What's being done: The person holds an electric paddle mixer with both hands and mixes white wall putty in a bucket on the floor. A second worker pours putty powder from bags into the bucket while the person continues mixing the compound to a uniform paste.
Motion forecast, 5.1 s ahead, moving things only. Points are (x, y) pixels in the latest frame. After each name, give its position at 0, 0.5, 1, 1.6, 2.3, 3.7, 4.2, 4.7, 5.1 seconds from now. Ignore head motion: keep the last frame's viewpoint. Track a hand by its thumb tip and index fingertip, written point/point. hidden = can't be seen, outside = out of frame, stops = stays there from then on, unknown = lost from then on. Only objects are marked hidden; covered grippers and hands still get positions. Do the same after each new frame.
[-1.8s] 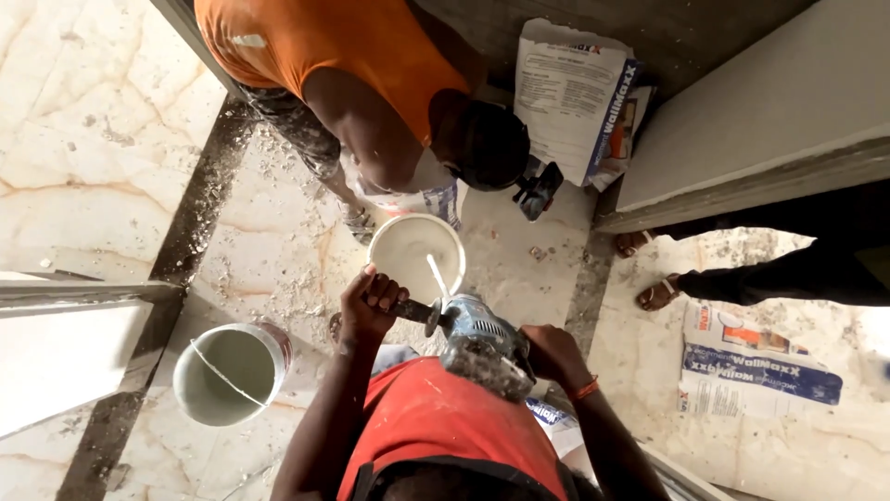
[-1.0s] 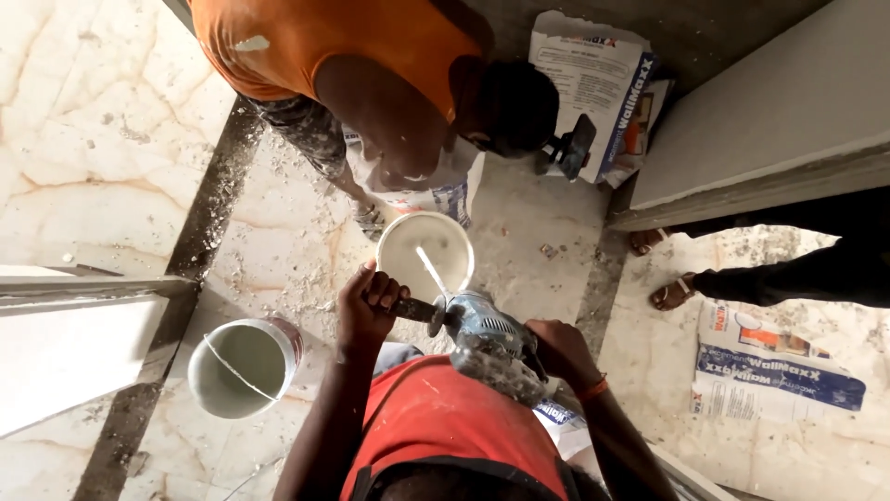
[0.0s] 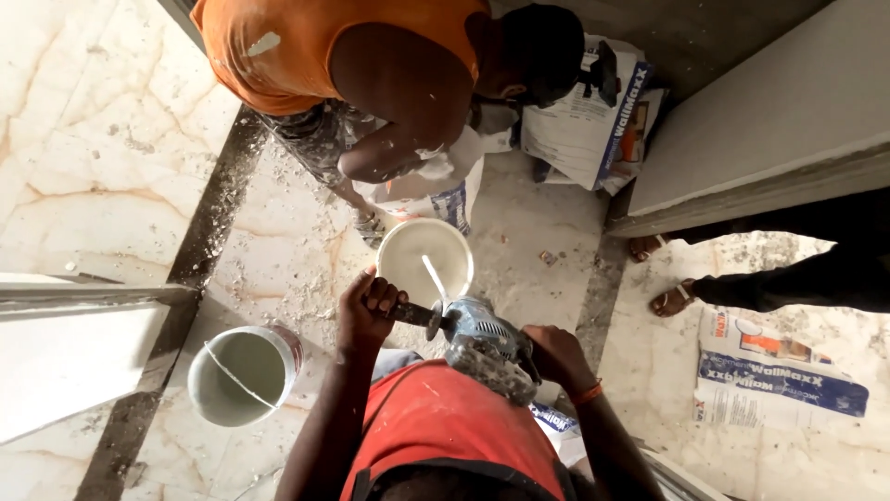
blue-grey electric paddle mixer: (481, 340) (486, 341) (483, 340) (480, 333) (474, 325) (468, 328) (476, 320) (472, 327) (480, 325)
right hand: (517, 351)/(525, 344) (521, 355)/(530, 347) (520, 349)/(526, 345) (522, 343)/(531, 341) (519, 333)/(528, 331) (509, 329)/(511, 327) (519, 337)/(527, 338) (510, 346)/(516, 343) (519, 334)/(530, 332)

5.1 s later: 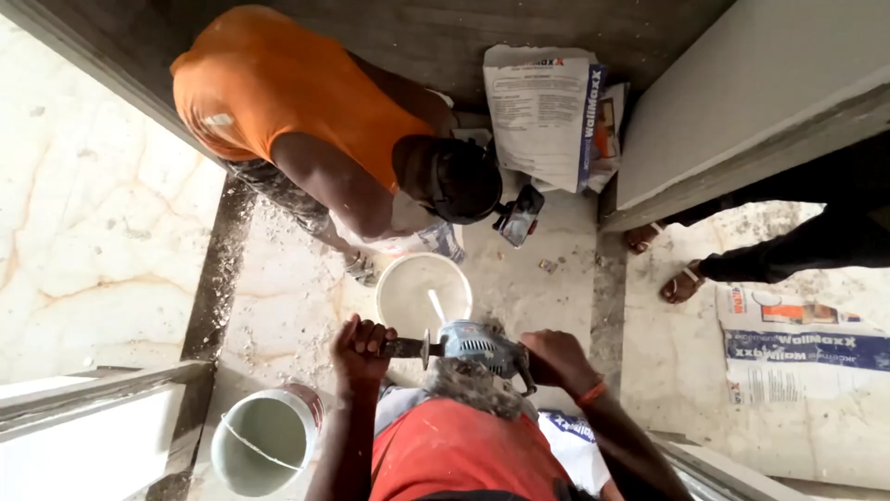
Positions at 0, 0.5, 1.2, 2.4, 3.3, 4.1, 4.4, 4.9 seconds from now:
blue-grey electric paddle mixer: (476, 358) (474, 364) (476, 369) (471, 383) (502, 373) (478, 370) stops
left hand: (349, 318)/(351, 340) (352, 314)/(349, 339) (357, 319)/(351, 344) (355, 297)/(349, 317) (398, 282)/(389, 303) (367, 290)/(359, 311) (361, 294)/(354, 315) (370, 295)/(364, 312)
right hand: (517, 359)/(528, 356) (510, 363)/(519, 361) (518, 375)/(525, 372) (505, 394)/(510, 388) (536, 388)/(538, 381) (515, 385)/(519, 383) (512, 381)/(518, 369) (514, 381)/(518, 373)

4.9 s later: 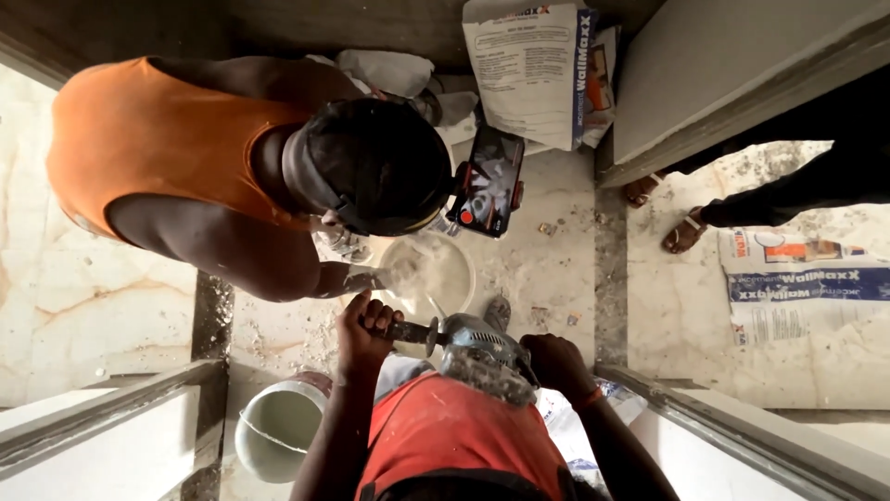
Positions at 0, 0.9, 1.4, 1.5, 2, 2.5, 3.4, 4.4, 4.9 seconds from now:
blue-grey electric paddle mixer: (481, 351) (488, 351) (492, 349) (488, 350) (484, 353) (480, 354) (479, 350) (489, 350) (499, 356)
left hand: (366, 292)/(362, 310) (371, 272)/(362, 293) (374, 273)/(367, 290) (368, 274)/(362, 293) (357, 283)/(352, 304) (351, 300)/(344, 325) (348, 305)/(345, 329) (357, 297)/(354, 308) (369, 291)/(365, 311)
right hand: (520, 358)/(524, 350) (534, 366)/(535, 358) (528, 369)/(531, 356) (524, 364)/(527, 351) (527, 361)/(538, 355) (519, 357)/(524, 351) (521, 347)/(526, 344) (528, 359)/(530, 348) (543, 365)/(547, 354)

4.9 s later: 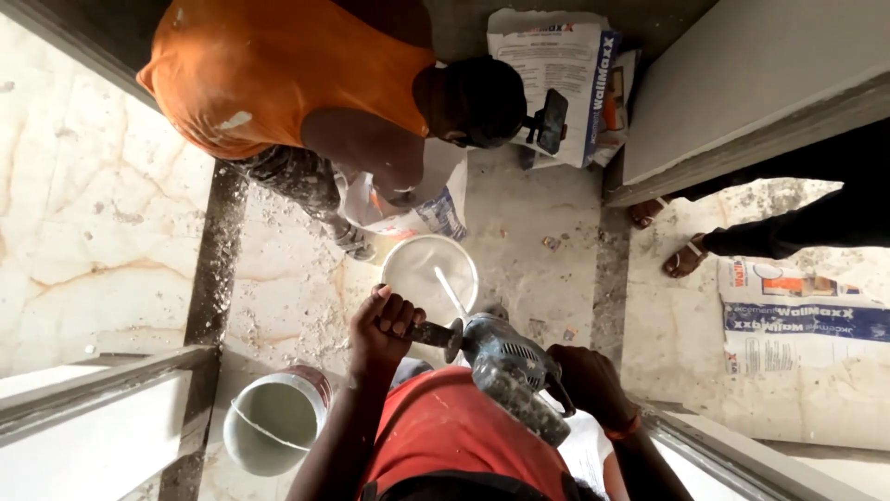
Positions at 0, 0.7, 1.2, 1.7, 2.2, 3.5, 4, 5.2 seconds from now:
blue-grey electric paddle mixer: (508, 363) (497, 353) (489, 355) (488, 358) (484, 360) (499, 359) stops
left hand: (385, 288)/(379, 308) (373, 299)/(366, 324) (366, 304)/(360, 327) (368, 309)/(361, 331) (362, 311)/(356, 334) (375, 294)/(370, 315) (374, 305)/(366, 326) (364, 318)/(359, 342)
right hand: (548, 376)/(553, 365) (534, 357)/(544, 353) (530, 356)/(535, 351) (525, 358)/(533, 356) (523, 363)/(532, 355) (542, 368)/(546, 353) (543, 352)/(548, 347) (540, 351)/(544, 340)

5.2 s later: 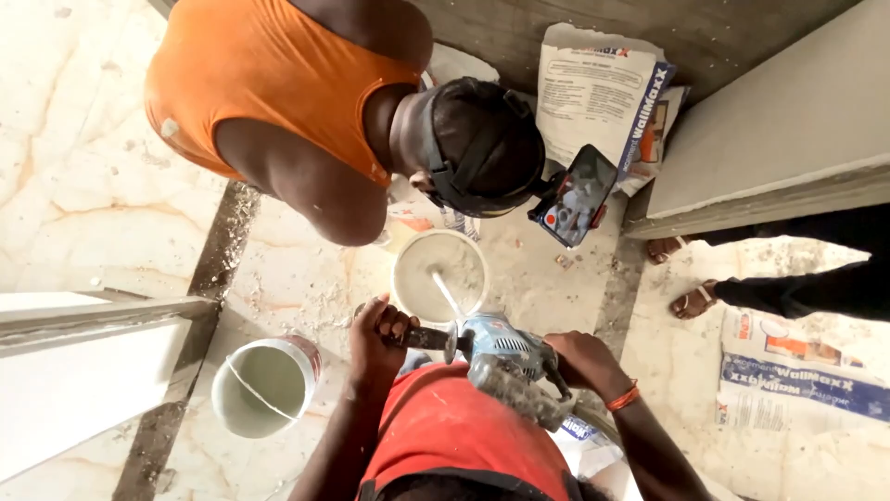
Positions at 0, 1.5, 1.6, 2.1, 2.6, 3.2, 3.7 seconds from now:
left hand: (384, 296)/(376, 319) (368, 314)/(365, 337) (368, 317)/(365, 339) (347, 332)/(356, 352) (364, 322)/(368, 344) (378, 318)/(370, 349) (378, 316)/(367, 348)
right hand: (548, 363)/(553, 353) (552, 347)/(556, 340) (551, 340)/(554, 335) (547, 331)/(549, 326) (560, 342)/(558, 340) (561, 345)/(559, 338) (552, 344)/(555, 337)

